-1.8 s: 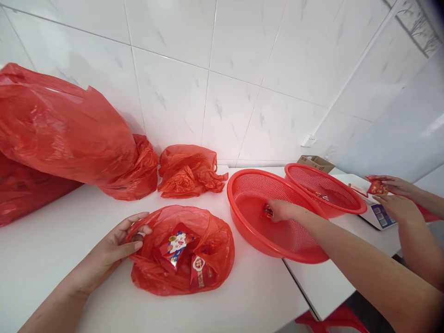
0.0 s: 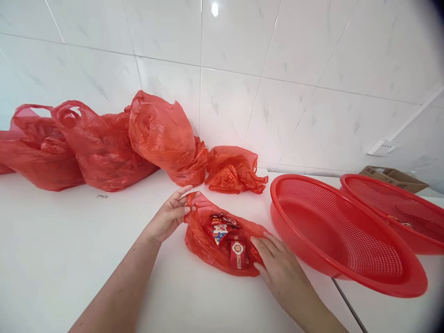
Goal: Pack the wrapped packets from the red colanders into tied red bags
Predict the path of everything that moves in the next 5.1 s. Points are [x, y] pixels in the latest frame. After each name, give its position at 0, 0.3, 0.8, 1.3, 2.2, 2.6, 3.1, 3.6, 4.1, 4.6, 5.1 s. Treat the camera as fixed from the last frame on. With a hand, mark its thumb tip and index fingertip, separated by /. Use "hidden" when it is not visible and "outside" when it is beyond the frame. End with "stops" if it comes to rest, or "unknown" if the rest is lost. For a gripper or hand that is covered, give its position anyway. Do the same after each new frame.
red plastic bag: [223, 239] [231, 230] [232, 222] [231, 217] [230, 220] [232, 234] [232, 234] [230, 235] [231, 236] [234, 238] [239, 237]
left hand: [192, 207]/[193, 186] [206, 179]/[205, 159] [192, 174]/[182, 150] [226, 213]/[213, 191] [202, 197]/[211, 195] [219, 208]/[222, 204] [210, 203]/[211, 214] [215, 209]/[211, 212] [202, 198]/[210, 210] [215, 208]/[219, 215] [233, 198]/[231, 202]
right hand: [259, 262]/[248, 242] [283, 230]/[269, 213] [281, 234]/[292, 198] [243, 214]/[247, 191] [257, 207]/[250, 197] [251, 207]/[244, 203] [252, 208]/[250, 213] [246, 212]/[249, 213] [260, 204]/[255, 212] [265, 200]/[255, 212] [256, 204]/[244, 197]

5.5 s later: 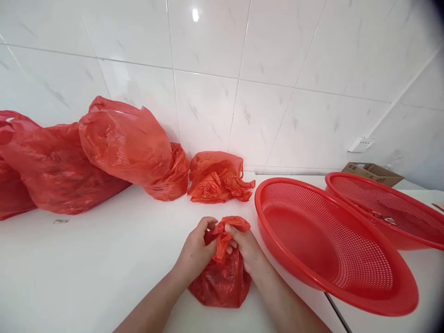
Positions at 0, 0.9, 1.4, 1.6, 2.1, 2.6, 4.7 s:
red plastic bag: [220, 271] [220, 266] [217, 266] [220, 269] [215, 276] [216, 277] [7, 271]
left hand: [222, 242]/[218, 222] [210, 226]/[213, 223] [208, 227]/[209, 233] [212, 243]/[218, 245] [207, 240]/[210, 248] [202, 239]/[211, 245] [138, 221]/[137, 204]
right hand: [226, 224]/[227, 235] [231, 226]/[215, 224] [221, 235]/[218, 221] [226, 231]/[222, 228] [219, 235]/[217, 227] [226, 237]/[224, 226] [232, 221]/[229, 222]

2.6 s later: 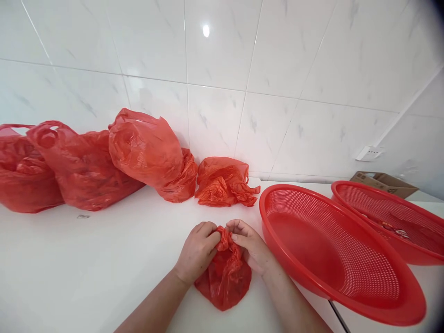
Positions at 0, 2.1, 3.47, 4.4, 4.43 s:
red plastic bag: [223, 272] [56, 251] stops
left hand: [210, 238]/[218, 244] [153, 218]/[153, 203] [221, 220]/[215, 200] [225, 239]/[223, 227] [228, 242]/[226, 225]
right hand: [232, 237]/[230, 227] [238, 224]/[235, 224] unknown

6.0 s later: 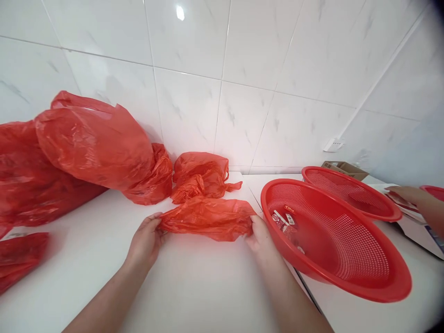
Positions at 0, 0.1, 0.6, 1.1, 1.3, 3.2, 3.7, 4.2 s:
red plastic bag: [207, 219] [205, 222] [203, 252] [199, 242] [200, 256] [198, 248] stops
left hand: [162, 219]/[163, 212] [160, 217]/[153, 205] [178, 226]/[179, 228] [140, 215]/[141, 213] [158, 252]/[166, 243] [160, 232]/[158, 221] [159, 236]/[158, 230] [161, 237]/[159, 230]
right hand: [242, 211]/[243, 211] [238, 214]/[239, 213] [244, 220]/[248, 202] [213, 255]/[214, 234] [207, 266]/[208, 238] unknown

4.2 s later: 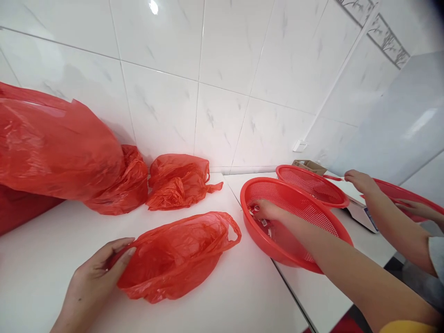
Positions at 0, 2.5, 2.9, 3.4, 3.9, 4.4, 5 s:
red plastic bag: [179, 256] [182, 256] [183, 257] [181, 257] [178, 261] [184, 257] [179, 223]
small bunch of red and white wrapped packets: hidden hidden [221, 234] [192, 254] [192, 254] [192, 254] hidden
left hand: [134, 250]/[131, 243] [137, 250]/[135, 239] [136, 254]/[136, 237] [134, 255]/[135, 237] [135, 254]/[136, 237] [128, 253]/[126, 231] [117, 187]/[115, 185]

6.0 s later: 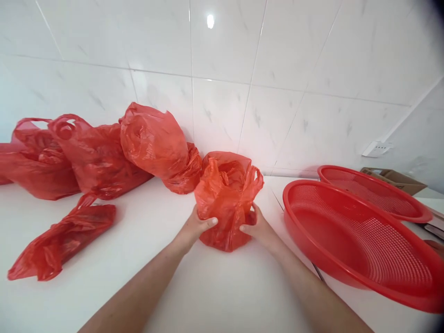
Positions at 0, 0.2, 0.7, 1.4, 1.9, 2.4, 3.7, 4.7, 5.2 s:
red plastic bag: [227, 208] [230, 211] [228, 219] [229, 231] [234, 230] [235, 233] [231, 248] [236, 249] [234, 245]
left hand: [219, 220]/[218, 200] [222, 210]/[223, 208] [205, 205]/[213, 203] [216, 213]/[218, 211] [224, 208]/[226, 213] [219, 208]/[218, 216] [226, 217]/[221, 207] [236, 219]/[236, 207] [224, 209]/[229, 218]
right hand: [240, 226]/[244, 202] [237, 213]/[236, 211] [253, 205]/[249, 203] [247, 211]/[242, 212] [243, 212]/[239, 205] [256, 209]/[262, 220] [237, 220]/[233, 232] [235, 219]/[233, 227] [251, 210]/[235, 210]

